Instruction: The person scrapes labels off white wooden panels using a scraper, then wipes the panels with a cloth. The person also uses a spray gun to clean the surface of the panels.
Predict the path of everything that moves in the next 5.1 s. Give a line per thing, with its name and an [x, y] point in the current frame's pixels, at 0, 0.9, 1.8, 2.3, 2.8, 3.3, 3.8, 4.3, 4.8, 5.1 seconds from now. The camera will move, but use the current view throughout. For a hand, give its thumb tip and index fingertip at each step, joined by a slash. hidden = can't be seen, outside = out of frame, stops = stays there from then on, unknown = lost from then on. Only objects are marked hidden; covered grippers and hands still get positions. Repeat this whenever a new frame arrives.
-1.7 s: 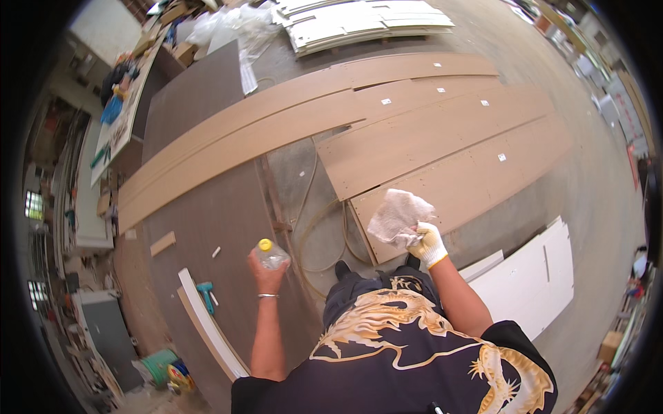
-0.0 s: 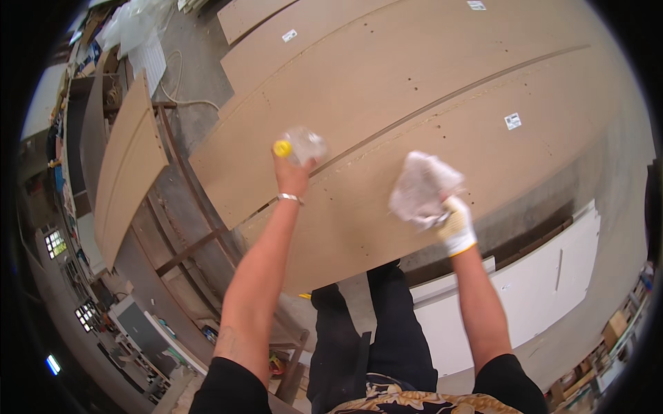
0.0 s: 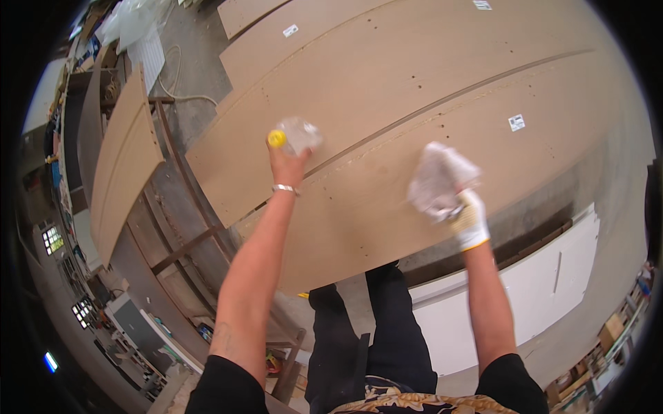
clear plastic bottle with yellow cap: [295, 136] [287, 114] stops
whitish wiping cloth: [441, 181] [385, 131] [275, 259] [286, 276] [286, 283] [335, 264] [482, 198] [445, 216] [460, 217] [560, 149]
left hand: [312, 150]/[286, 131] [318, 337]/[308, 327] [339, 326]/[331, 315] [325, 335]/[318, 327] [303, 328]/[296, 319] [264, 291]/[260, 281] [285, 231]/[284, 214] [482, 131]/[487, 110] [479, 141]/[485, 113] [478, 146]/[483, 117]
right hand: [457, 187]/[450, 175] [372, 150]/[366, 140] [283, 272]/[270, 262] [293, 283]/[280, 276] [291, 289]/[281, 281] [332, 279]/[334, 271] [460, 212]/[465, 196] [444, 232]/[444, 225] [457, 228]/[460, 210] [550, 157]/[556, 144]

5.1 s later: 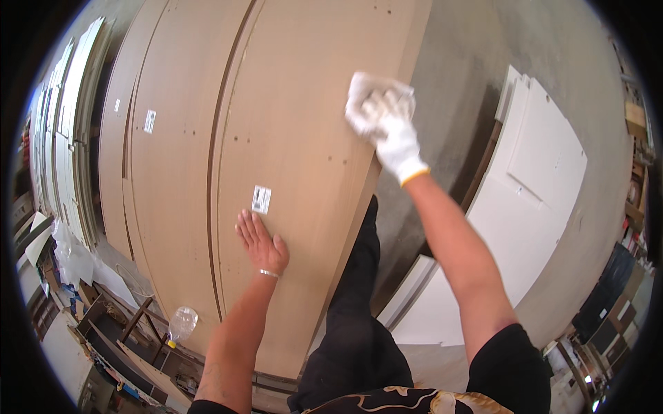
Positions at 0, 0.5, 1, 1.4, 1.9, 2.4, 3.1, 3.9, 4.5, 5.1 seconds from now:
whitish wiping cloth: [377, 103] [371, 142] outside outside outside outside outside outside outside outside
long light-brown wooden panel: [295, 171] [295, 171] [326, 88] [322, 67] [338, 60] [363, 57] [373, 55] [382, 56] [393, 56] [344, 173]
left hand: [276, 233]/[252, 213] [275, 241]/[256, 217] outside outside outside outside outside outside outside outside
right hand: [372, 130]/[363, 107] [369, 151]/[360, 128] outside outside outside outside outside outside outside outside

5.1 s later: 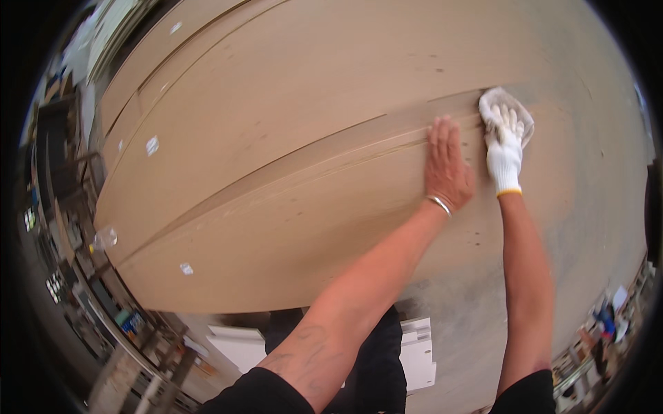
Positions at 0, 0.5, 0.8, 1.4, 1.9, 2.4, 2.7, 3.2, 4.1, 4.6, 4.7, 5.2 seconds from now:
whitish wiping cloth: [506, 115] [208, 217] [265, 188] [171, 232] [150, 247] [153, 252] [183, 247] [149, 272] [307, 326] [296, 369] [295, 371] [299, 363]
long light-brown wooden panel: [331, 233] [331, 233] [331, 233] [331, 233] [235, 257] [240, 255] [252, 264] [259, 258] [290, 285] [159, 316] [178, 292] [245, 192]
left hand: [462, 168]/[449, 126] [209, 284]/[195, 282] [197, 281]/[183, 275] [206, 281]/[188, 274] [209, 301]/[217, 308] [216, 301]/[226, 304] [223, 311]/[231, 311] [224, 310]/[236, 307] [224, 353]/[231, 347] [134, 315]/[128, 320] [136, 297]/[129, 297] [135, 190]/[127, 202]
right hand: [488, 132]/[491, 108] [214, 233]/[201, 221] [267, 203]/[257, 190] [181, 248]/[167, 237] [158, 259]/[149, 254] [162, 265]/[152, 259] [194, 262]/[182, 251] [158, 284]/[153, 281] [318, 344]/[325, 321] [321, 403]/[319, 355] [318, 399]/[314, 356] [320, 379]/[316, 355]

